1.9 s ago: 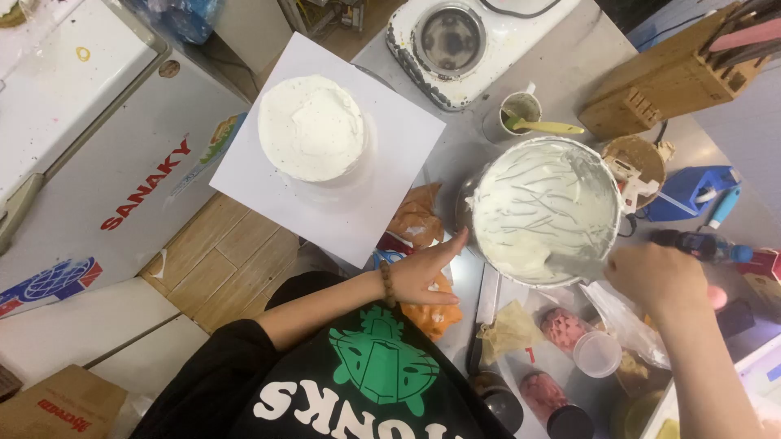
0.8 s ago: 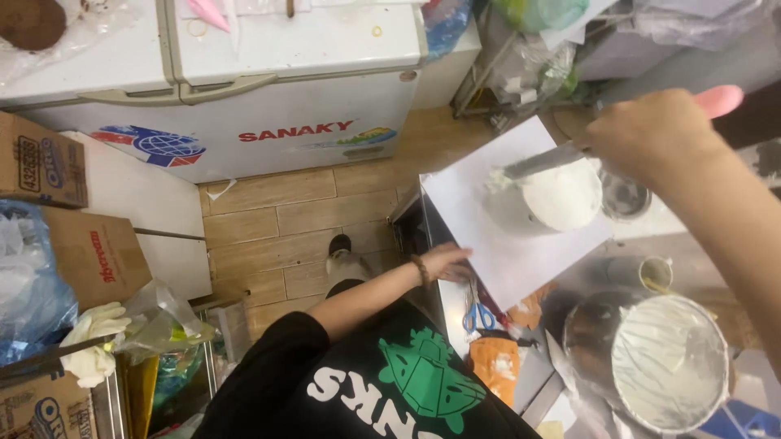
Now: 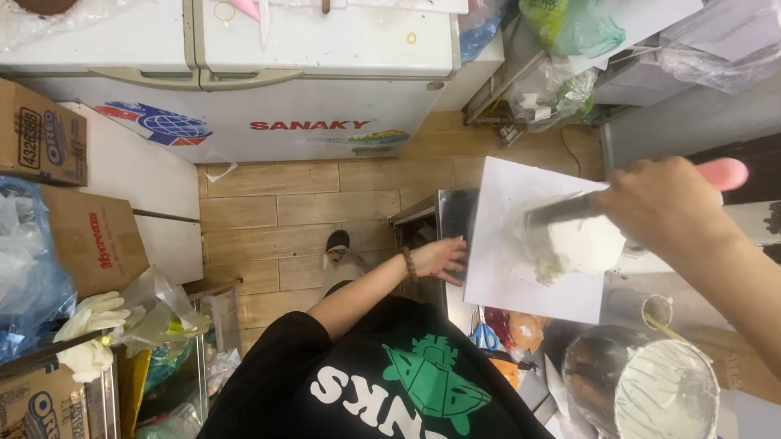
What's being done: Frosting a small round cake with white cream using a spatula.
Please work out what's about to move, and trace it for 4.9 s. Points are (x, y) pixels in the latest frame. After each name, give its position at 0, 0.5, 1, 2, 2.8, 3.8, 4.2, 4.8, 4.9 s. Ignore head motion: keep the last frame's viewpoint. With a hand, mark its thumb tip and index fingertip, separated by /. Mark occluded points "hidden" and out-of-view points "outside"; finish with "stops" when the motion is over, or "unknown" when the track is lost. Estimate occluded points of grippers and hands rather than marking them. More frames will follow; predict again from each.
metal icing spatula with pink handle: (583, 206) (588, 214) (584, 202) (565, 215) (562, 211) (580, 219) (565, 202) (564, 234) (559, 231)
left hand: (462, 241)/(474, 252) (464, 242)/(470, 259) (435, 216)/(476, 248) (444, 229)/(478, 268) (426, 214)/(468, 235) (432, 217)/(470, 245) (431, 217)/(473, 250) (421, 211)/(465, 239) (428, 217)/(470, 247)
right hand: (629, 209)/(632, 208) (632, 221)/(633, 218) (634, 202)/(617, 192) (601, 210)/(595, 215) (605, 221)/(584, 209) (626, 224)/(613, 219) (609, 219)/(595, 205) (598, 232)/(574, 218) (606, 234)/(537, 230)

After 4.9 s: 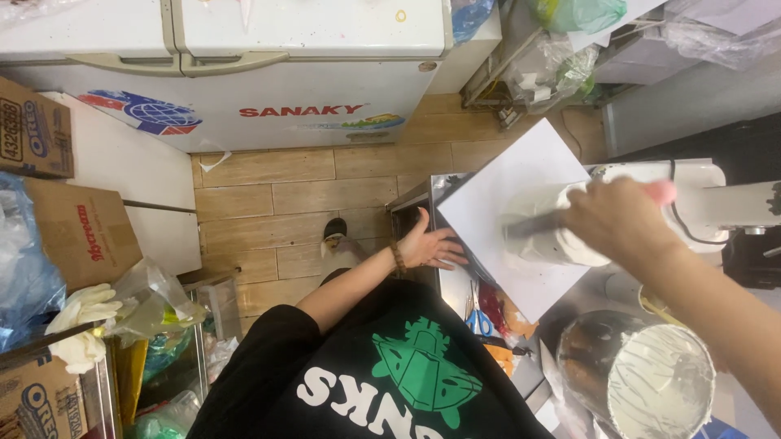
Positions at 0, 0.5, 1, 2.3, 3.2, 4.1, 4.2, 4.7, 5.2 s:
metal icing spatula with pink handle: (552, 221) (547, 232) (547, 227) (552, 207) (536, 215) (546, 216) (547, 217) (548, 230) (543, 226)
round white frosted cake on square board: (545, 219) (542, 219) (539, 220) (537, 228) (531, 210) (538, 202) (538, 202) (544, 207) (539, 198)
left hand: (421, 208)/(463, 237) (400, 188)/(448, 194) (407, 194)/(451, 205) (465, 236)/(464, 233) (400, 173)/(447, 177) (392, 176)/(443, 169) (412, 189)/(452, 209) (415, 179)/(460, 207) (399, 172)/(451, 177)
right hand: (600, 223)/(530, 220) (580, 232)/(581, 238) (585, 226)/(587, 234) (588, 209)/(595, 218) (573, 207)/(578, 209) (587, 216)/(591, 218) (588, 213)/(589, 216) (588, 230)/(594, 238) (586, 224)/(587, 233)

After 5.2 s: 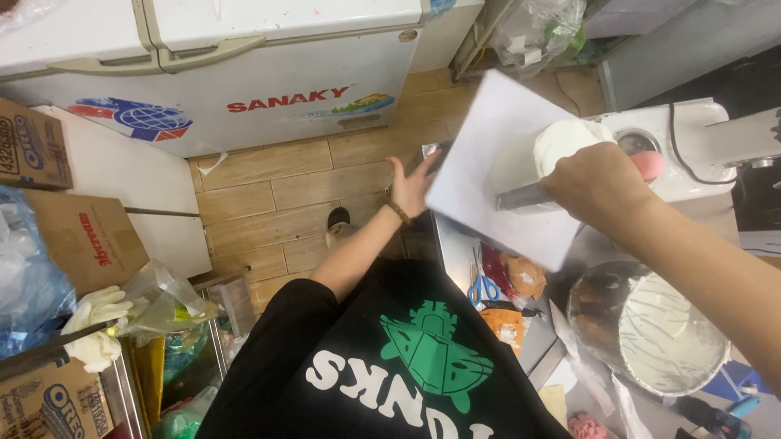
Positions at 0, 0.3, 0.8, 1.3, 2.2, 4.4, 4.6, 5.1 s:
metal icing spatula with pink handle: (535, 194) (543, 194) (583, 121) (579, 117) (744, 369) (657, 158) (634, 133) (627, 151)
round white frosted cake on square board: (533, 168) (539, 164) (541, 169) (539, 168) (528, 159) (568, 164) (570, 175) (568, 181)
left hand: (389, 156)/(442, 156) (394, 155)/(448, 168) (413, 177)/(457, 198) (412, 177)/(455, 202) (438, 187)/(439, 171) (486, 211)/(487, 212) (475, 209)/(482, 213) (444, 202)/(492, 231)
right hand: (578, 188)/(580, 196) (585, 187)/(586, 195) (632, 120)/(617, 108) (624, 119)/(614, 106) (776, 405)/(772, 408) (732, 149)/(720, 133) (672, 143)/(670, 127) (670, 150)/(663, 146)

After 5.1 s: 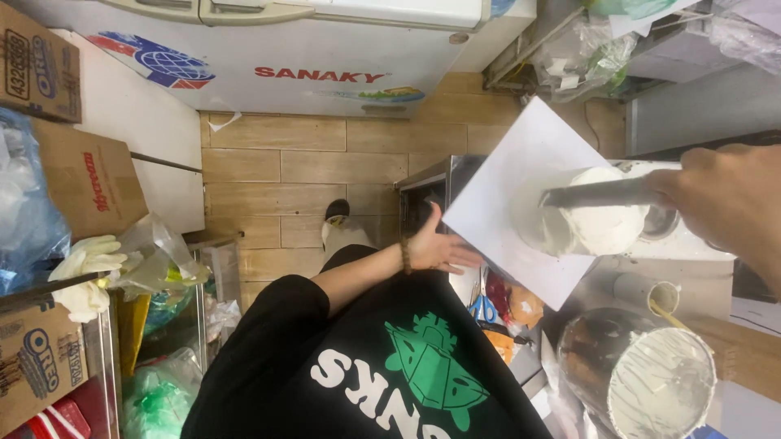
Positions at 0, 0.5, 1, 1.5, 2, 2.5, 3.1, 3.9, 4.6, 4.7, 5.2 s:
metal icing spatula with pink handle: (622, 191) (608, 205) (616, 193) (591, 165) (584, 188) (584, 189) (570, 222) stops
left hand: (436, 206)/(478, 244) (432, 202)/(474, 232) (429, 177)/(472, 201) (454, 207)/(486, 247) (447, 198)/(488, 226) (449, 193)/(489, 218) (448, 176)/(487, 199) (444, 167)/(484, 195) (443, 175)/(487, 200) (449, 172)/(494, 206) (443, 156)/(488, 174)
right hand: (664, 199)/(659, 194) (651, 209)/(646, 202) (677, 204)/(663, 203) (628, 165)/(621, 164) (622, 196)/(612, 194) (617, 201)/(610, 197) (612, 226)/(611, 232) (608, 225)/(608, 229) (615, 228)/(615, 233) (614, 228)/(612, 234) (605, 227)/(604, 234)

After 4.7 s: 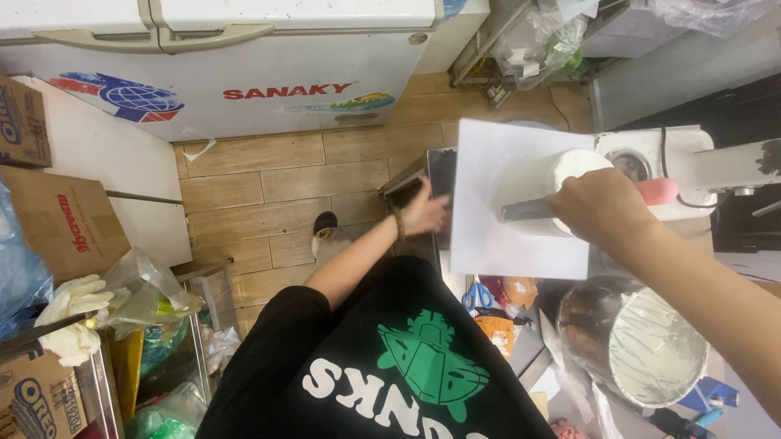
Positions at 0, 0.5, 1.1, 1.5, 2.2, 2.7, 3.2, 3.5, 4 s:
metal icing spatula with pink handle: (539, 209) (535, 208) (544, 208) (567, 250) (633, 378) (543, 395) (564, 233) (543, 212) (570, 201)
round white frosted cake on square board: (537, 193) (536, 183) (539, 189) (541, 189) (528, 186) (524, 179) (542, 195) (537, 192) (540, 188)
left hand: (418, 172)/(467, 199) (409, 156)/(456, 169) (416, 166)/(465, 187) (412, 156)/(457, 172) (440, 177)/(443, 178) (446, 212)/(439, 215) (462, 222)/(458, 220) stops
right hand: (577, 207)/(576, 212) (568, 207)/(568, 214) (581, 204)/(580, 212) (600, 253)/(599, 257) (588, 398)/(609, 395) (510, 418)/(537, 413) (609, 262)/(589, 219) (580, 219)/(585, 217) (616, 208)/(612, 202)

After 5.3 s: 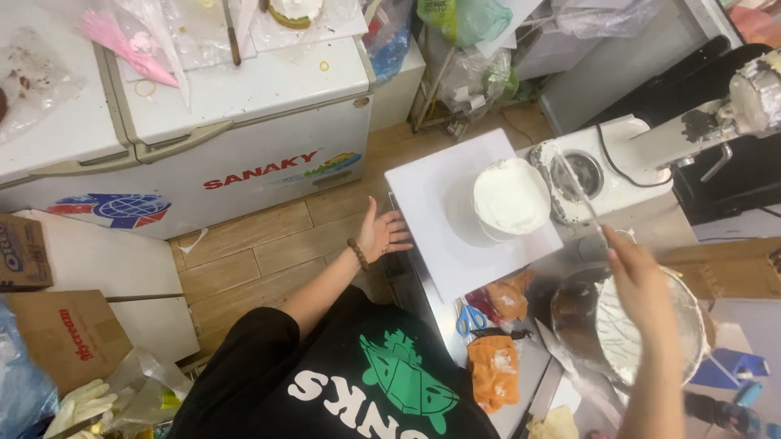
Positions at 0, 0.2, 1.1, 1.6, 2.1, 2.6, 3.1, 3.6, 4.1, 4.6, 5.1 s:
metal icing spatula with pink handle: (591, 210) (569, 205) (551, 232) (546, 231) (544, 230) (533, 224) (524, 234) (543, 232) (528, 233) (528, 238) (519, 227)
round white frosted cake on square board: (491, 205) (491, 201) (487, 197) (489, 198) (488, 204) (483, 209) (476, 205) (482, 203) (482, 193) (481, 199) (482, 189)
left hand: (369, 197)/(405, 213) (372, 201)/(409, 218) (350, 199)/(392, 202) (344, 197)/(387, 194) (346, 200)/(391, 203) (336, 196)/(380, 195) (345, 198)/(383, 200) (364, 217)/(409, 236) (355, 207)/(404, 219) (361, 208)/(405, 214) (376, 217)/(420, 233)
right hand: (608, 255)/(606, 227) (585, 244)/(584, 222) (573, 261)/(572, 239) (580, 262)/(575, 238) (574, 259)/(572, 238) (561, 257)/(558, 234) (559, 264)/(555, 244) (568, 277)/(569, 256) (550, 274)/(551, 255) (548, 281)/(551, 261) (539, 274)/(543, 255)

